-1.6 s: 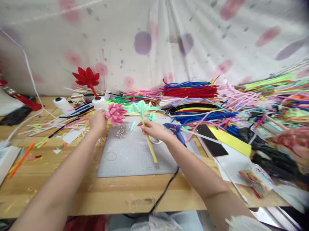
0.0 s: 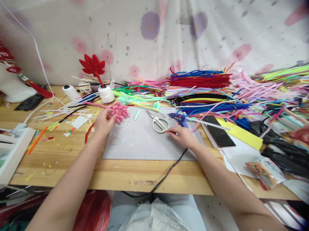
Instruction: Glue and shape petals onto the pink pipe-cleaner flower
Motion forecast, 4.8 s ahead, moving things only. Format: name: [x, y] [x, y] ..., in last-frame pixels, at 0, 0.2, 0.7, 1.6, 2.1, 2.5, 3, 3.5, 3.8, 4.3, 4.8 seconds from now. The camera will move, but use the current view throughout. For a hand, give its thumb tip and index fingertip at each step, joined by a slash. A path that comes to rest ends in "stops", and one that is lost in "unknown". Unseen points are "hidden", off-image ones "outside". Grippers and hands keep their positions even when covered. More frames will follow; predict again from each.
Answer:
blue hot glue gun: [180, 118] [180, 118] [180, 118] [166, 114] [161, 117] [157, 120] [157, 120] [157, 120] [159, 120] stops
left hand: [115, 115]/[114, 112] [127, 125]/[126, 121] [128, 124]/[128, 124] [138, 120]/[136, 120] [136, 118]/[135, 119] [137, 118]/[137, 120] [138, 118]/[138, 121] [137, 119]/[138, 120] stops
right hand: [168, 133]/[165, 134] [178, 137]/[182, 140] [174, 126]/[180, 122] [160, 117]/[159, 120] [156, 121]/[158, 123] [153, 124]/[155, 124] [153, 125]/[154, 123] [153, 125]/[154, 125] [154, 124]/[155, 123] stops

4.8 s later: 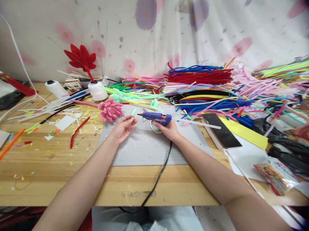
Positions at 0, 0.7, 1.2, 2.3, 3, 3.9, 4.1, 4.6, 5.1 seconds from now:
blue hot glue gun: [159, 118] [167, 111] [163, 118] [157, 120] [156, 120] [156, 120] [157, 119] [169, 110] [178, 110]
left hand: [133, 120]/[133, 117] [135, 120]/[136, 116] [136, 121]/[136, 121] [133, 120]/[134, 120] [133, 120]/[134, 120] [133, 120]/[134, 120] [133, 120]/[133, 119] [128, 119]/[127, 119] [96, 118]/[95, 120]
right hand: [153, 123]/[153, 122] [160, 115]/[161, 115] [157, 122]/[157, 120] [152, 126]/[153, 124] [151, 126]/[153, 124] [151, 126]/[153, 124] [152, 125]/[154, 125] [167, 113]/[164, 119] [171, 112]/[173, 112]

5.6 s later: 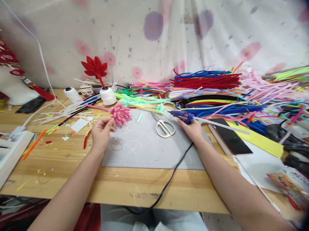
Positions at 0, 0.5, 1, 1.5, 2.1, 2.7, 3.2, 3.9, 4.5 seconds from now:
left hand: [114, 120]/[113, 120] [135, 121]/[135, 122] [142, 123]/[142, 123] [140, 125]/[140, 125] [118, 117]/[119, 118] [120, 116]/[119, 113] stops
right hand: [177, 120]/[182, 121] [177, 130]/[186, 129] [141, 124]/[142, 122] [140, 124]/[143, 125] [132, 116]/[134, 118] [122, 114]/[122, 115] [121, 115]/[121, 116] stops

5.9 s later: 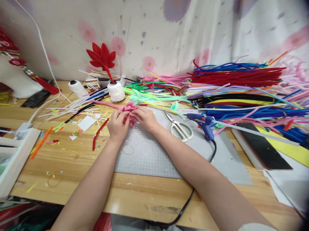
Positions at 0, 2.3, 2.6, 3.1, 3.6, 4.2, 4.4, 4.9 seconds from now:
pink pipe-cleaner flower: [129, 113] [129, 112] [148, 122] [160, 121] [160, 115] stops
left hand: [129, 116]/[129, 113] [118, 101]/[120, 96] [150, 111]/[156, 107] [168, 112]/[171, 113] [172, 103]/[173, 102] [136, 121]/[133, 123] [135, 123]/[135, 123] [155, 115]/[153, 115]
right hand: [131, 115]/[130, 115] [169, 127]/[167, 131] [170, 126]/[169, 131] [177, 124]/[172, 129] [175, 124]/[171, 127] [217, 148]/[223, 147] [207, 136]/[216, 133] unknown

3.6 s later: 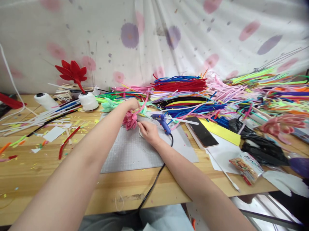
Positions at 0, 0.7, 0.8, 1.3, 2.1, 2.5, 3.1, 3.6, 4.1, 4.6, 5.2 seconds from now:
blue hot glue gun: [161, 120] [161, 120] [162, 121] [164, 119] [167, 115] [164, 119] [146, 126] [147, 125] [147, 126] [145, 126] [144, 127]
left hand: [138, 108]/[141, 107] [106, 126]/[104, 128] [106, 128]/[106, 128] [124, 119]/[123, 120] [106, 130]/[104, 132] [111, 134]/[111, 135] [123, 130]/[123, 128] [122, 129]/[123, 127] [122, 129]/[123, 128] [123, 128]/[123, 130] [125, 129]/[123, 131]
right hand: [138, 124]/[137, 127] [168, 137]/[175, 137] [165, 131]/[172, 128] unknown

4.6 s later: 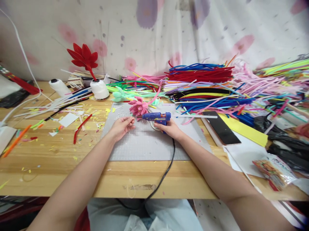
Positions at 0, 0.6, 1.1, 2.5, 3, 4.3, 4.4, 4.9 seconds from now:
blue hot glue gun: [158, 117] [157, 118] [156, 118] [156, 118] [156, 119] [178, 112] stops
left hand: [135, 118]/[135, 119] [137, 119]/[135, 121] [136, 119]/[135, 121] [136, 119]/[134, 122] [135, 118]/[134, 120] [136, 109]/[136, 111] stops
right hand: [153, 124]/[155, 124] [152, 124]/[154, 124] [151, 124]/[154, 125] [152, 124]/[155, 126] [152, 126]/[155, 126] [175, 127]/[184, 128] [165, 127]/[172, 128] [142, 109]/[141, 102]

